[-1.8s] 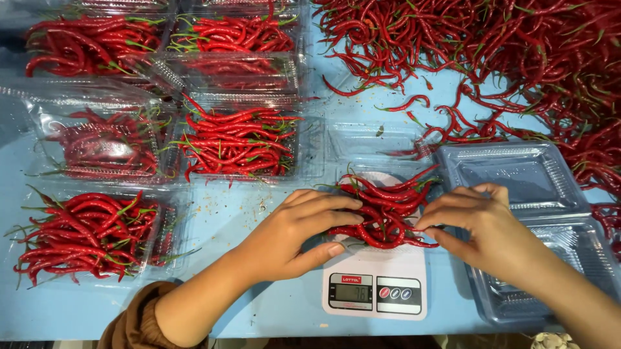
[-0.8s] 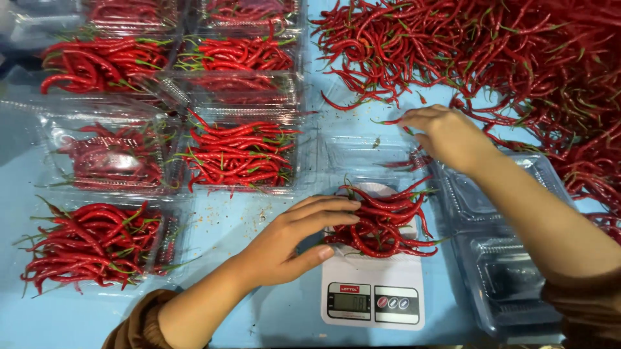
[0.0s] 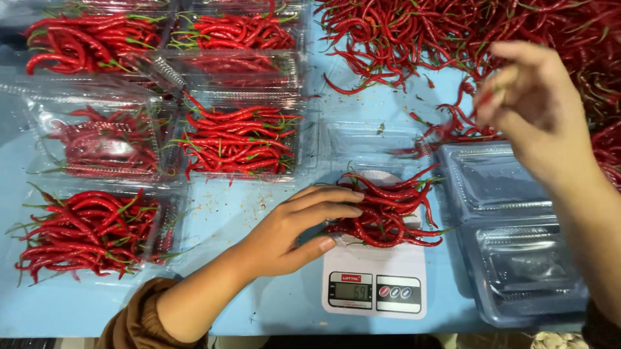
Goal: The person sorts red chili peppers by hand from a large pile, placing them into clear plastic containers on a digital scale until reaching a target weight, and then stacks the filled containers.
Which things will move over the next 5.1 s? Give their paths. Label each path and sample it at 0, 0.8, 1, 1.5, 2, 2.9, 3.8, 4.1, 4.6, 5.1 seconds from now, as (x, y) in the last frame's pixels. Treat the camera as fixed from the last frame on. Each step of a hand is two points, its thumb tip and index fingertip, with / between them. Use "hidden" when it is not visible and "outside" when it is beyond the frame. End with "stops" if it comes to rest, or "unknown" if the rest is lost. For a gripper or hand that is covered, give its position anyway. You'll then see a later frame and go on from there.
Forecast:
small hooked red chili pepper: (483, 99) (437, 219) (446, 220) (416, 210) (401, 210) hidden hidden hidden hidden hidden
small bunch of red chili peppers: (436, 130) (436, 130) (436, 130) (436, 130) (436, 130) (436, 130) (440, 127) (459, 100) (480, 118) (382, 211)
left hand: (332, 239)/(359, 214) (338, 243)/(364, 218) (338, 243)/(364, 220) (339, 245)/(365, 221) (340, 244)/(364, 221) (334, 235)/(360, 211) (333, 237)/(359, 212) (333, 236)/(359, 213) (339, 232)/(358, 209) (341, 227)/(338, 206)
right hand: (483, 109)/(501, 50) (448, 226)/(449, 231) (461, 223)/(454, 220) (429, 213)/(423, 210) (408, 218)/(407, 215) (453, 140)/(441, 121) (446, 130)/(443, 124) (478, 106)/(469, 100) (471, 127)/(491, 128) (382, 224)/(383, 212)

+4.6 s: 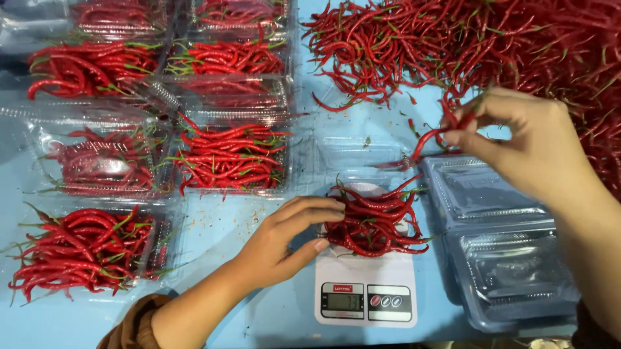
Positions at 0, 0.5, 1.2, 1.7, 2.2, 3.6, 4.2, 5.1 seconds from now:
small bunch of red chili peppers: (443, 131) (359, 216) (374, 220) (369, 219) (372, 218) (381, 219) (374, 215) hidden
handful of long red chili peppers: hidden hidden hidden hidden hidden hidden (377, 91) (362, 82)
left hand: (326, 239)/(344, 218) (329, 234)/(325, 215) (330, 232)/(324, 227) (323, 227)/(319, 225) (328, 234)/(322, 232) (325, 226)/(333, 219) (314, 223)/(329, 212) (311, 220)/(326, 205)
right hand: (446, 139)/(463, 140) (368, 231)/(369, 220) (392, 233)/(390, 226) (394, 227)/(400, 211) (411, 223)/(391, 213) (406, 243)/(398, 234) (427, 158)/(424, 153) (378, 99)/(368, 88)

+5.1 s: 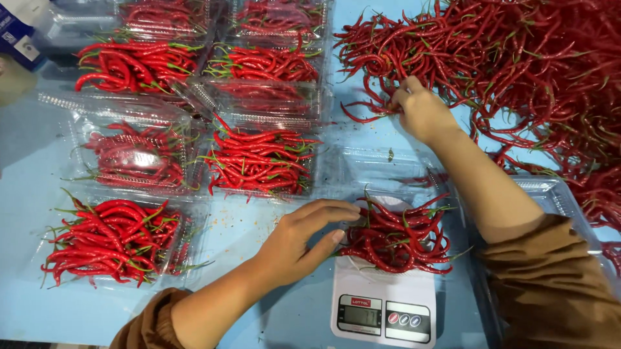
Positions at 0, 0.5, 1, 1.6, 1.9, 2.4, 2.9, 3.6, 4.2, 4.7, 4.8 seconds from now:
handful of long red chili peppers: (392, 97) (424, 95) (484, 99) (486, 213) (479, 213) (469, 206) (518, 187) (503, 186) (497, 189) (473, 215) (470, 221)
left hand: (342, 232)/(357, 218) (344, 234)/(360, 220) (344, 235)/(361, 221) (375, 242)/(383, 207) (418, 255)/(421, 210) (390, 235)/(396, 222) (376, 222)/(385, 214) (375, 234)/(370, 230) (371, 221)/(377, 221) (383, 224)/(393, 213) (384, 229)/(395, 218)
right hand: (406, 114)/(395, 103) (422, 102)/(427, 92) (480, 106)/(491, 94) (481, 220)/(477, 205) (470, 221)/(469, 211) (463, 212)/(458, 203) (515, 191)/(505, 174) (501, 192)/(491, 176) (495, 191)/(486, 181) (469, 222)/(472, 218) (466, 233)/(468, 222)

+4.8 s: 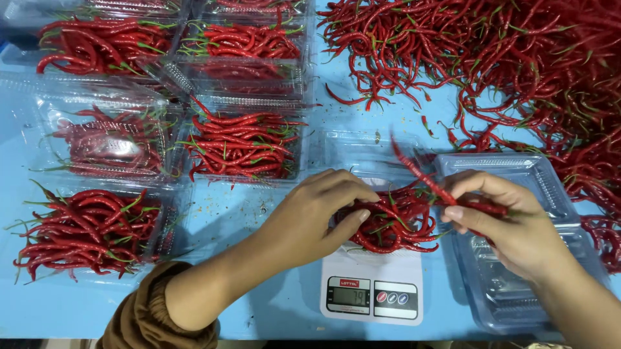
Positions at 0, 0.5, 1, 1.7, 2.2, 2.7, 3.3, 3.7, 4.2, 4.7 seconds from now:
handful of long red chili peppers: (450, 201) (424, 207) (424, 218) (470, 200) (437, 203) (433, 198) (424, 206) (458, 203) (473, 217) (450, 217)
left hand: (366, 212)/(376, 201) (376, 231)/(392, 216) (379, 237)/(379, 235) (365, 224)/(366, 229) (364, 222)/(368, 224) (370, 237)/(370, 243) (384, 229)/(388, 224) (372, 219)/(387, 188) (381, 227)/(389, 192) (367, 220)/(382, 203)
right hand: (449, 213)/(450, 203) (422, 220)/(420, 208) (432, 224)/(436, 221) (455, 207)/(457, 203) (433, 214)/(424, 198) (423, 204)/(407, 184) (421, 223)/(410, 212) (453, 213)/(445, 203) (466, 215)/(460, 209) (440, 208)/(429, 211)

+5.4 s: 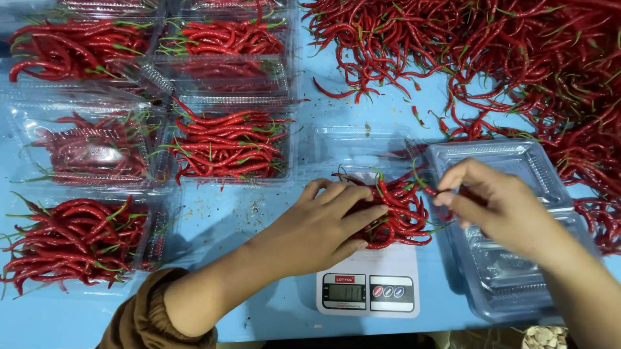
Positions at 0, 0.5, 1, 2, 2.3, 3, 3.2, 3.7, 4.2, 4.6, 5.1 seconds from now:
handful of long red chili peppers: (446, 197) (449, 200) (441, 201) (416, 199) (429, 180) (419, 198) (444, 178) (424, 180) (381, 191) (393, 194) (398, 194)
left hand: (366, 243)/(384, 208) (372, 241)/(389, 199) (374, 245)/(395, 198) (370, 264)/(400, 205) (368, 228)/(388, 185) (360, 216)/(374, 200) (362, 218)/(373, 201) (360, 214)/(372, 195) (350, 202)/(355, 190) (351, 206)/(359, 199) (355, 204)/(361, 197)
right hand: (443, 203)/(444, 196) (442, 206)/(439, 196) (446, 210)/(444, 204) (418, 204)/(406, 193) (431, 186)/(430, 173) (426, 201)/(399, 204) (454, 186)/(422, 176) (432, 177)/(417, 174) (393, 193)/(358, 177) (400, 202)/(389, 191) (417, 203)/(403, 193)

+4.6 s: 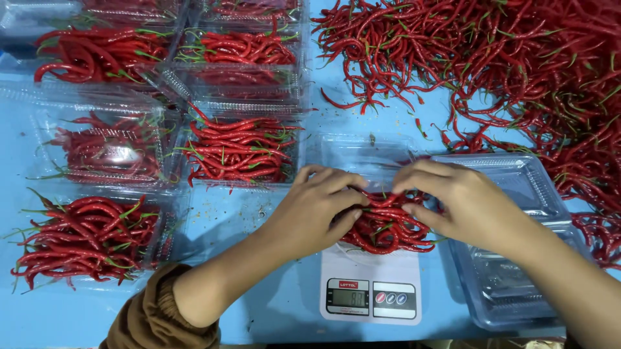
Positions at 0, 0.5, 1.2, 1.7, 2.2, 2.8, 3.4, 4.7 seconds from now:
handful of long red chili peppers: (398, 201) (402, 201) (392, 212) (392, 212) (392, 212) (392, 212) (392, 212) hidden
handful of curly red chili peppers: hidden hidden hidden (422, 54) (411, 60) (438, 79) (527, 96) (453, 235)
left hand: (358, 211)/(365, 204) (362, 209)/(368, 202) (359, 201)/(366, 191) (362, 188)/(369, 165) (359, 187)/(367, 166) (362, 193)/(371, 172) (368, 196)/(377, 170) (368, 231)/(374, 231)
right hand: (405, 209)/(395, 197) (422, 210)/(409, 199) (452, 171)/(455, 143) (396, 83)/(407, 52) (401, 82)/(403, 63) (435, 95)/(439, 78) (533, 84)/(561, 70) (466, 232)/(473, 225)

